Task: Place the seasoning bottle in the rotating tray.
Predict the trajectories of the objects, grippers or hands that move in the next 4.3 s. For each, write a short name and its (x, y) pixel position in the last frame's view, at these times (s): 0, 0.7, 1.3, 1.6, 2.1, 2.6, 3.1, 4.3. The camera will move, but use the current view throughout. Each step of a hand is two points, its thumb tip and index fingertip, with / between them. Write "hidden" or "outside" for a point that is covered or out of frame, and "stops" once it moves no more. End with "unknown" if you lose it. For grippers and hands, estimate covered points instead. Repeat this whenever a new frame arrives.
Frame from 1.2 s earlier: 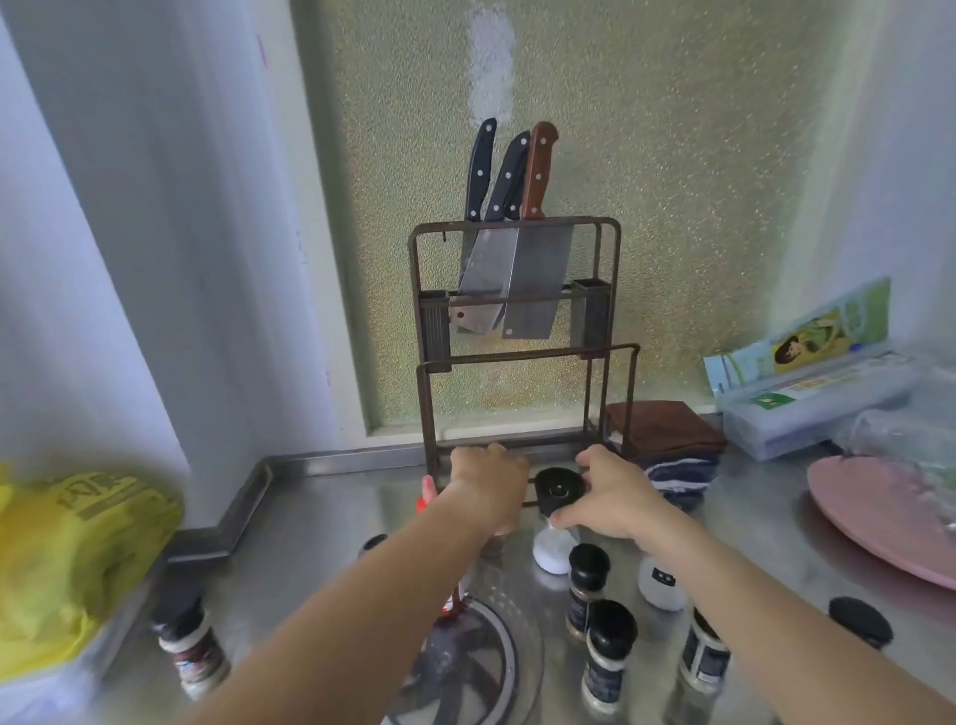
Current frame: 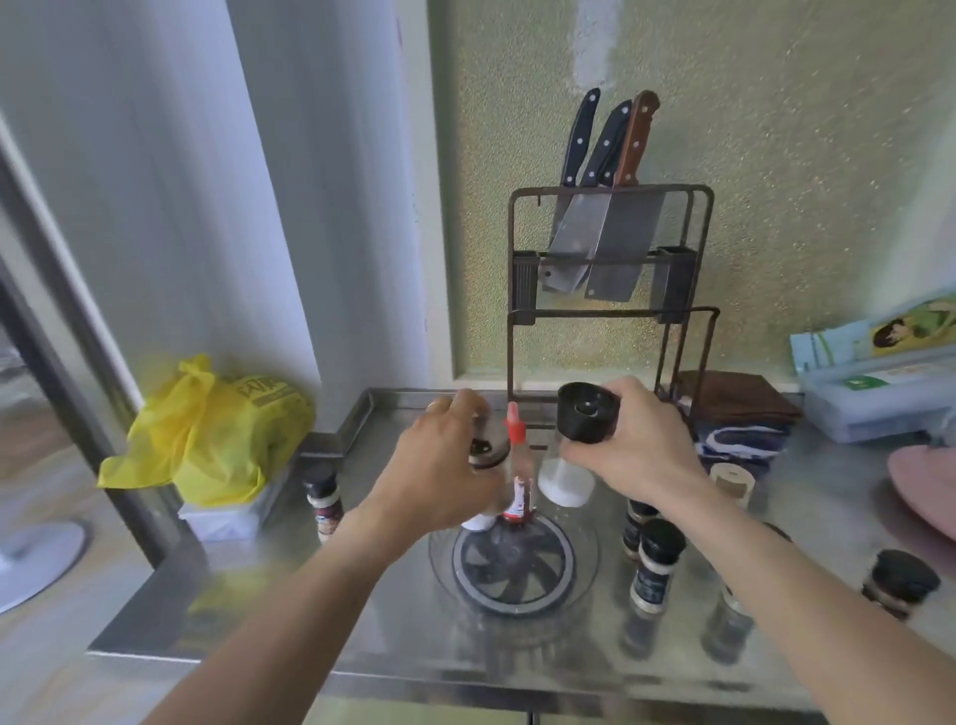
salt grinder with black top: (577, 444) (555, 497) (570, 497) stops
glass shaker with metal lid: (482, 466) (454, 502) stops
white bottle with beige cap: (727, 492) (727, 492) (727, 492) (721, 509) (602, 451) (457, 555) stops
black-capped spice jar with red-brown label: (326, 505) (326, 505) (326, 505) (326, 505) (326, 505) (326, 505) (349, 486) (497, 576)
black-capped spice jar with dark label: (656, 567) (656, 567) (656, 567) (656, 567) (656, 567) (656, 567) (656, 567) (532, 574)
left hand: (506, 470)/(493, 407) (465, 512)/(446, 466) (495, 492)/(473, 434) (489, 509)/(466, 451) (471, 492)/(437, 448) (361, 530)/(325, 477) (359, 489)/(339, 458) (502, 570)/(500, 538)
right hand: (556, 445)/(592, 400) (542, 491)/(576, 458) (695, 473)/(742, 435) (701, 514)/(730, 506) (581, 461)/(619, 406) (460, 550)/(475, 511) (490, 562)/(509, 511) (519, 557)/(521, 508)

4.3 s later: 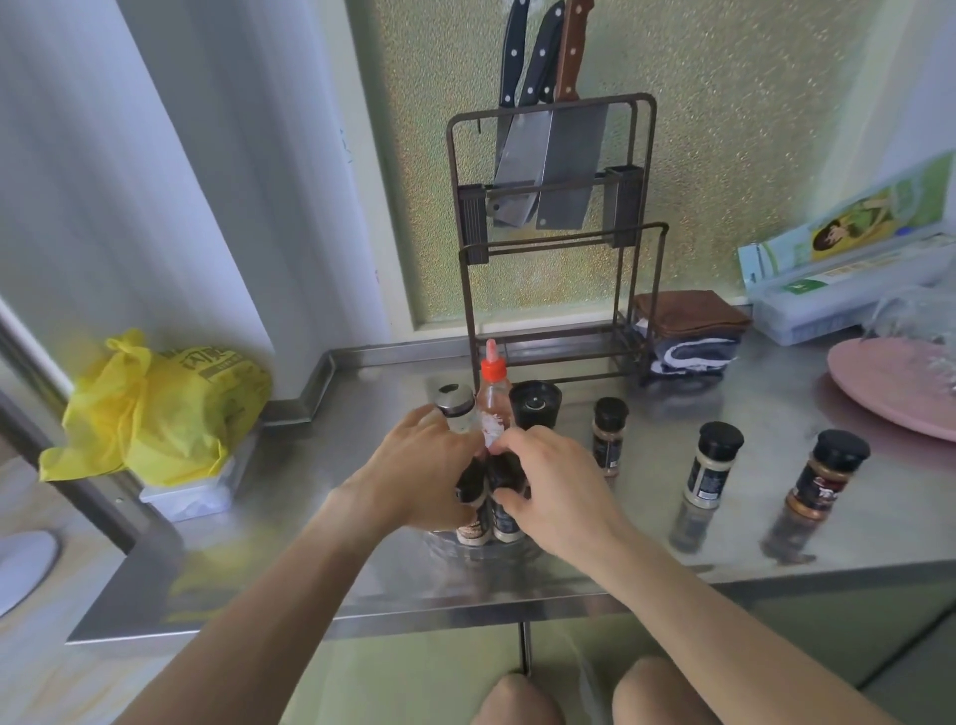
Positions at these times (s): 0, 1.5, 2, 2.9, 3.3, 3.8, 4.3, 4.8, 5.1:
black-capped spice jar with dark label: (608, 435) (546, 426) (532, 475) (467, 429) (468, 440) (468, 437) (459, 436) stops
black-capped spice jar with black and white label: (711, 465) (593, 443) (562, 453) (530, 478) stops
black-capped jar of orange spice: (825, 475) (825, 475) (825, 475) (825, 475) (826, 499) (616, 353) (490, 396) (498, 435) (497, 442)
left hand: (476, 499)/(471, 469) (551, 419)/(553, 383) (535, 469)/(531, 437) (469, 439)/(475, 399) (473, 444)/(478, 411) (488, 445)/(477, 405) (466, 435)/(461, 406) (473, 435)/(462, 411) (432, 438)/(401, 394)
right hand: (491, 484)/(489, 439) (590, 435)/(599, 397) (555, 440)/(561, 407) (764, 434)/(784, 410) (832, 484)/(815, 452) (602, 355)/(602, 315) (505, 382)/(489, 358) (484, 438)/(491, 404) (560, 420)/(566, 404)

